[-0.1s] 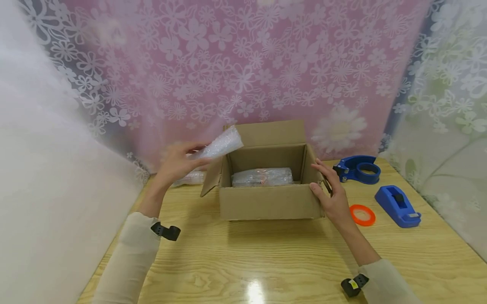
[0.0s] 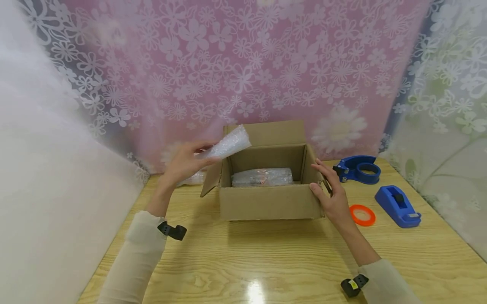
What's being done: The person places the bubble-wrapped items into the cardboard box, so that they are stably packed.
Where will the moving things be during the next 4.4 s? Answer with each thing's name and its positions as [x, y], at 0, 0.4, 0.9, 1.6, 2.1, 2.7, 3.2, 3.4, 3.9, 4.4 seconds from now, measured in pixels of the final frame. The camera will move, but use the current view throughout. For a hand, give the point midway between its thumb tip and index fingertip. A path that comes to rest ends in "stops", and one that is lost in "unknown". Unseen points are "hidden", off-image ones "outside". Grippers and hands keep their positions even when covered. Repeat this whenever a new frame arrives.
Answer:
long bubble-wrapped package: [224, 146] [254, 151] [276, 163] [273, 181] [267, 182] stops
left hand: [224, 152] [254, 155] [275, 166] [275, 170] [263, 158] [205, 147] [192, 161] [191, 165] [192, 172] [190, 178]

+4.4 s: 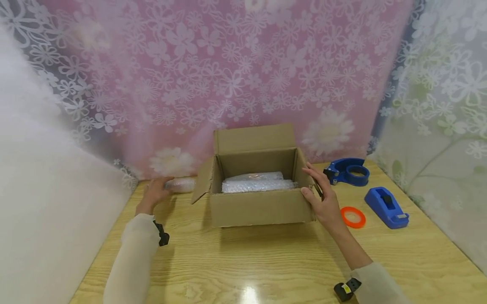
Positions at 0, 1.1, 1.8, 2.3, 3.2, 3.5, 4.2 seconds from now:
small bubble-wrapped package with red and dark contents: [176, 185] [178, 187] [176, 160] [203, 150] [260, 157] [265, 163] [262, 172]
left hand: [180, 183] [180, 187] [180, 163] [202, 152] [260, 158] [264, 163] [262, 166]

